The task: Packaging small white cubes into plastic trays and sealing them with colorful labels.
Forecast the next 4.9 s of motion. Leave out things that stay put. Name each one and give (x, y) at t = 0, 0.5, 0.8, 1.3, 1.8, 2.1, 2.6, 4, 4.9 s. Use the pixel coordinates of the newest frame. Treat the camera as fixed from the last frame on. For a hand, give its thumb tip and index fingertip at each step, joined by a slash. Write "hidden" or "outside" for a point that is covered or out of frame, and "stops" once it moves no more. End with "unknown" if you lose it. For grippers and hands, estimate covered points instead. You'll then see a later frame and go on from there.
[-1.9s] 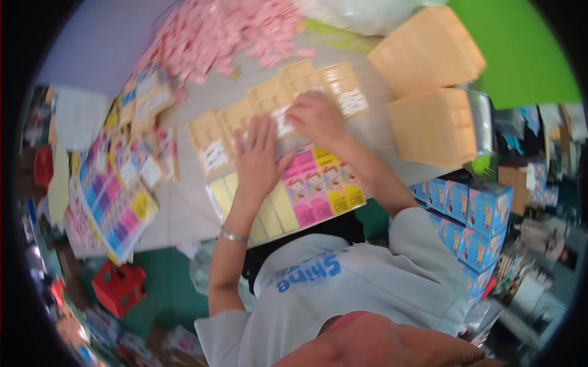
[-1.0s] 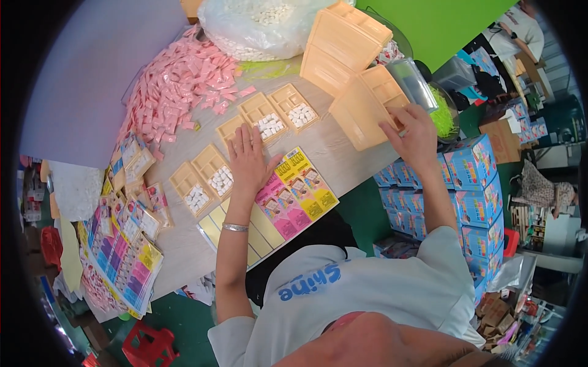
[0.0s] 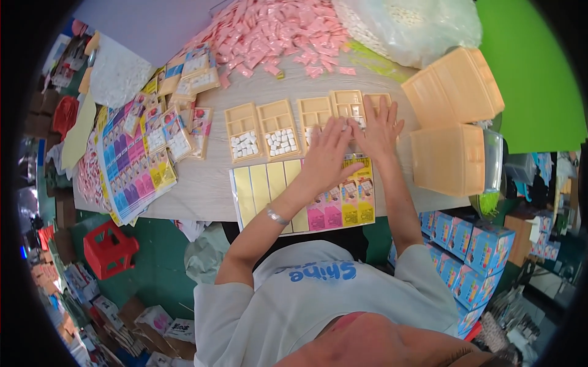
left hand: (360, 166)/(349, 125) (294, 139)/(268, 111) (277, 145)/(253, 117) (302, 99)/(301, 95) (323, 76)/(319, 75) (316, 72)/(313, 71) (341, 99)/(341, 96) (219, 165)/(218, 161) (239, 168)/(234, 148)
right hand: (351, 121)/(368, 97) (342, 83)/(351, 63) (329, 56)/(330, 54) (375, 66)/(378, 66) (384, 93)/(384, 89) (385, 82)/(382, 76) (383, 69)/(383, 69) (370, 62)/(372, 62) (304, 88)/(305, 85)

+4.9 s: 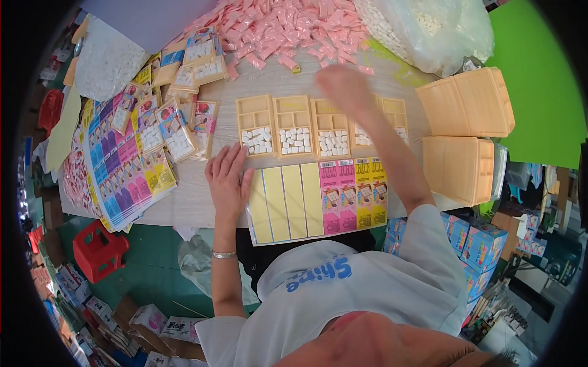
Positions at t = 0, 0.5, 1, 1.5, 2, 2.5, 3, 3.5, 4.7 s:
pink packet: hidden hidden hidden hidden (277, 57) (296, 105) stops
pink packet: (350, 84) (350, 84) (350, 84) (350, 84) (350, 84) (345, 85) (327, 106) (335, 108) (335, 108)
left hand: (249, 168)/(244, 147) (253, 135)/(250, 117) (252, 137)/(245, 117) (251, 114)/(247, 99) (262, 113)/(262, 99) (269, 119)/(264, 105) (302, 119)/(299, 107) (332, 121)/(329, 103) (377, 133)/(372, 101)
right hand: (322, 84)/(323, 81) (377, 56)/(382, 59) (285, 69)/(291, 70) (259, 105)/(257, 100) (277, 61)/(283, 60) (343, 79)/(345, 75) (335, 107)/(337, 102) (339, 70)/(345, 69) (397, 107)/(398, 104)

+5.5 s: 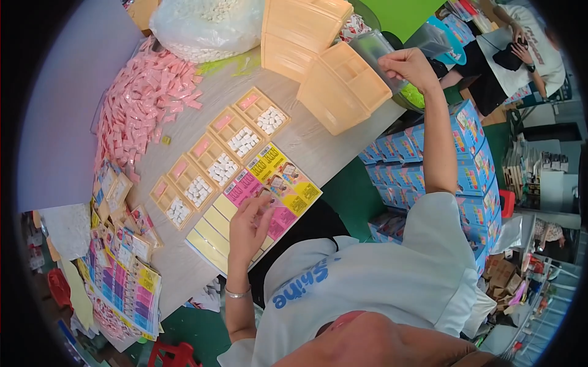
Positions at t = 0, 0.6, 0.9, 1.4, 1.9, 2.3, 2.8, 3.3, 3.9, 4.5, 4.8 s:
clear plastic lid: (379, 57) (417, 60) (273, 142) (254, 113) (263, 111) (264, 112) (264, 112) (270, 110) (269, 108) (248, 198) (255, 214)
clear plastic lid: hidden hidden hidden hidden hidden (372, 55) (376, 54) (379, 56) (327, 149) (301, 139) hidden
left hand: (271, 211)/(269, 198) (278, 186)/(269, 166) (269, 147)/(261, 136) (248, 132)/(229, 118) (292, 118)/(273, 93) (294, 155)/(273, 127) (271, 201)/(267, 187) (285, 130)/(255, 84) (276, 120)/(253, 83) (251, 204)/(253, 197) (271, 228)/(272, 219)
right hand: (379, 60)/(378, 62) (416, 75)/(405, 78) (276, 130)/(278, 138) (265, 105)/(274, 97) (387, 61)/(389, 52) (375, 62)/(372, 63) (377, 60)/(377, 64) (392, 53)/(394, 55) (323, 171)/(325, 171) (304, 145)/(305, 138) (244, 148)/(241, 137)

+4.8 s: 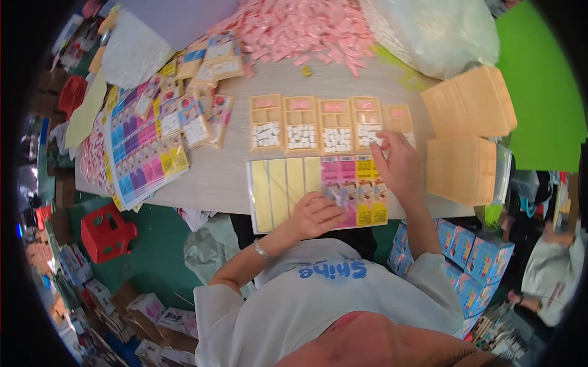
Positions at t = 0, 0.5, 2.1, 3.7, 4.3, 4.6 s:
clear plastic lid: (338, 197) (327, 184) hidden hidden hidden hidden
left hand: (335, 217)/(345, 213) (337, 218)/(343, 202) (305, 177)/(309, 164) (284, 150)/(279, 128) (306, 86)/(293, 83) (302, 85)/(293, 81)
right hand: (376, 143)/(382, 134) (280, 95)/(283, 86) (496, 150)/(504, 132) (334, 51)/(334, 24) (345, 70)/(344, 63) (322, 62)/(328, 60)

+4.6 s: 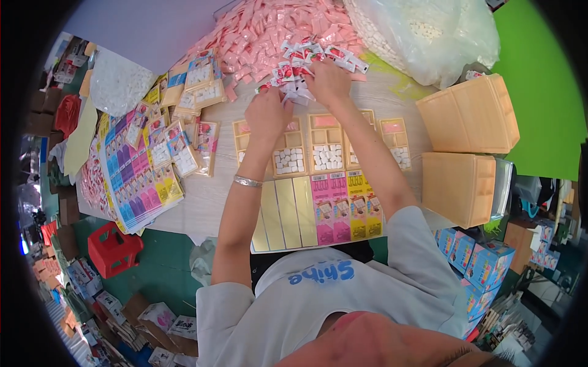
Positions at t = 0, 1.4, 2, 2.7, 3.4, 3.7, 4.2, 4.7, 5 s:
strawberry sachet: (264, 89) (251, 127) stops
strawberry sachet: (308, 72) (287, 124) stops
strawberry sachet: hidden (288, 71) (326, 114) (323, 118) stops
strawberry sachet: hidden hidden hidden (344, 88) (359, 115) stops
strawberry sachet: hidden hidden hidden (300, 89) (355, 147) (394, 122) stops
left hand: (288, 102)/(278, 99) (257, 139)/(254, 130) (302, 99)/(301, 96) (304, 97)/(299, 86) (343, 146)/(347, 146) (367, 138)/(372, 113) (381, 152)/(368, 116) (391, 176)/(389, 134) (387, 188)/(389, 150)
right hand: (307, 74)/(313, 71) (293, 75)/(301, 72) (334, 114)/(337, 116) (351, 91)/(354, 85) (356, 147)/(351, 144) (400, 119)/(400, 113) (398, 126)/(402, 121) (406, 218)/(414, 205) (394, 235)/(401, 226)

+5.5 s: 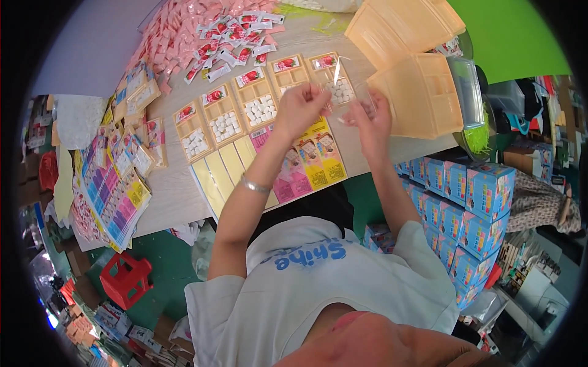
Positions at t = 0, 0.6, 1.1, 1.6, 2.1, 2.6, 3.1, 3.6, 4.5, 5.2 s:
clear plastic lid: hidden hidden hidden (279, 160) (278, 134) (290, 81) (287, 84) (292, 82) stops
clear plastic lid: (345, 90) (342, 85) (328, 72) stops
small stack of clear plastic lids: hidden hidden hidden hidden hidden hidden hidden (469, 81) (522, 100) (228, 165)
left hand: (329, 94)/(327, 99) (325, 80)/(320, 86) (285, 105)/(278, 98) (272, 159)/(253, 140) (285, 144)/(286, 134) (281, 88)/(272, 66) (318, 103)/(308, 73) (316, 143)/(295, 109) (276, 168)/(270, 144) (207, 176)/(230, 142)
right hand: (352, 102)/(361, 91) (344, 94)/(365, 73) (330, 79)/(330, 61) (287, 163)/(294, 149) (307, 136)/(305, 126) (298, 86)/(310, 78) (397, 116)/(411, 103) (469, 101)/(473, 100) (519, 117)/(511, 114) (237, 182)/(236, 182)

